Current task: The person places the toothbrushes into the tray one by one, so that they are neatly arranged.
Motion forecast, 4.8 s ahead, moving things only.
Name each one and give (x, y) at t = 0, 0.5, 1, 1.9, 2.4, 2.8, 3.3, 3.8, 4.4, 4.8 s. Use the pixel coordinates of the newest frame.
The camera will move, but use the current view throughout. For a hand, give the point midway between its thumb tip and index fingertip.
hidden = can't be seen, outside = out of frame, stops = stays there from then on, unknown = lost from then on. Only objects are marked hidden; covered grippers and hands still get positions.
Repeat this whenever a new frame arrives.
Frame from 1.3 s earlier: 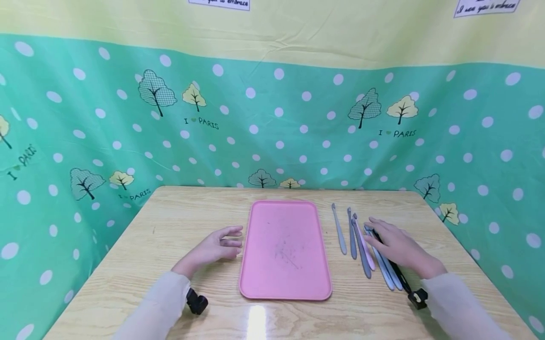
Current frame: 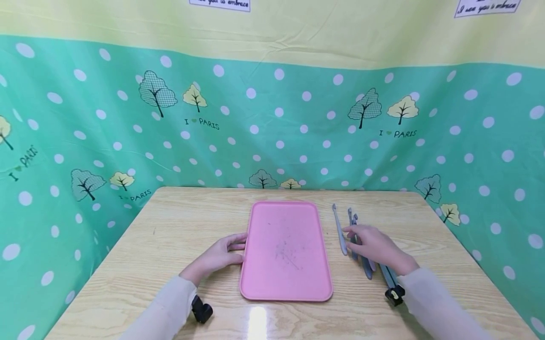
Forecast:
light gray toothbrush: (340, 230) (340, 230) (339, 230) (336, 230) (323, 226) (304, 230) (284, 237) (269, 241) (263, 243) (259, 242)
right hand: (342, 239) (340, 238) (338, 238) (337, 241) (323, 238) (305, 243) (285, 252) (268, 257) (258, 252) (254, 249)

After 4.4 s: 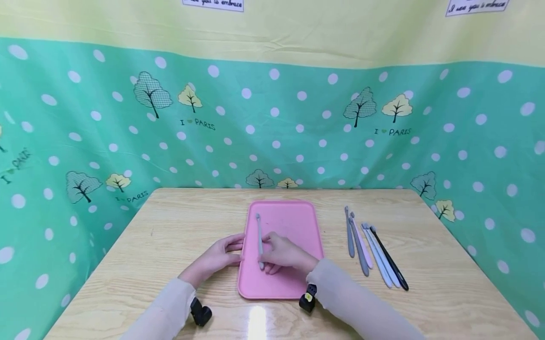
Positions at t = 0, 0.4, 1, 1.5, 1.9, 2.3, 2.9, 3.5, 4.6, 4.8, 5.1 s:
right hand: (256, 251) (251, 248) (247, 246) (248, 245) (248, 244) (249, 245) (258, 241) (284, 245) (345, 242) stops

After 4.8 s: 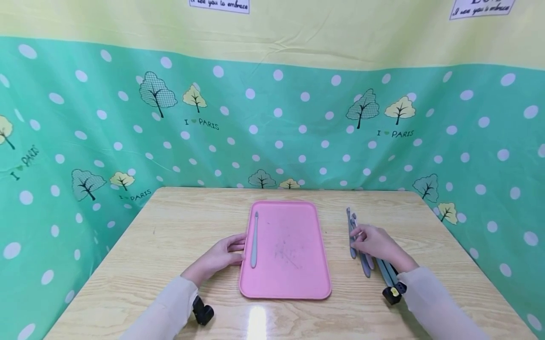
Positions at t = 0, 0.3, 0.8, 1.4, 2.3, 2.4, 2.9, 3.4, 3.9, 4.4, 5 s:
dark gray toothbrush: (351, 233) (351, 233) (341, 233) (340, 231) (314, 228) (312, 228) (295, 232) (273, 240) (265, 241) stops
right hand: (350, 242) (348, 243) (344, 244) (341, 243) (315, 243) (312, 243) (293, 248) (273, 255) (263, 258) stops

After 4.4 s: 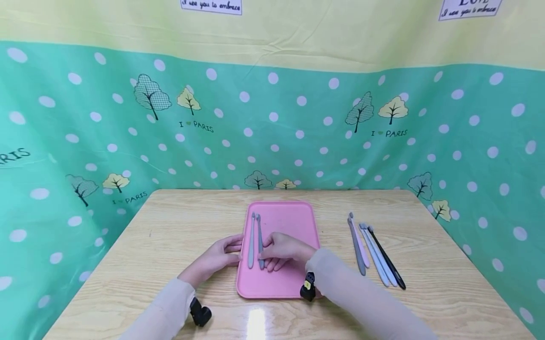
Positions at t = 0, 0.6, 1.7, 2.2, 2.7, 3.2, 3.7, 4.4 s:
right hand: (257, 257) (257, 257) (257, 255) (257, 254) (256, 253) (263, 252) (282, 248) (308, 244)

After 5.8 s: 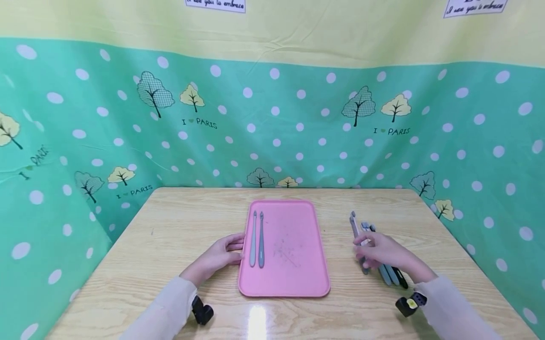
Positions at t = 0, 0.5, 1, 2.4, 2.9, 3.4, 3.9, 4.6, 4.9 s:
dark gray toothbrush: (359, 246) (356, 243) (355, 246) (349, 247) (345, 246) (342, 239) (329, 236) (307, 235) (296, 235)
right hand: (353, 249) (359, 251) (358, 256) (350, 258) (347, 258) (342, 250) (330, 250) (307, 250) (296, 250)

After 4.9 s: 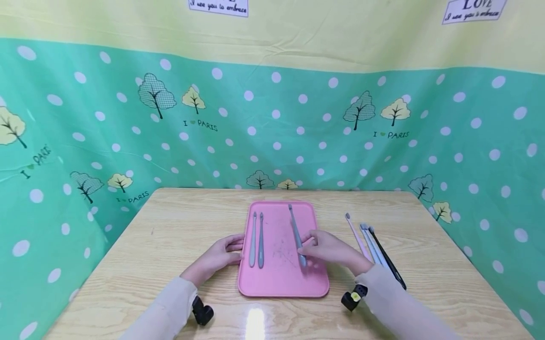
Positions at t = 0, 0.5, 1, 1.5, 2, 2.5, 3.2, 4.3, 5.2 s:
dark gray toothbrush: (297, 236) (285, 235) (277, 239) (272, 240) stops
right hand: (297, 250) (284, 250) (276, 254) (269, 255) (266, 255) (267, 251) (266, 250) (267, 250) (290, 245)

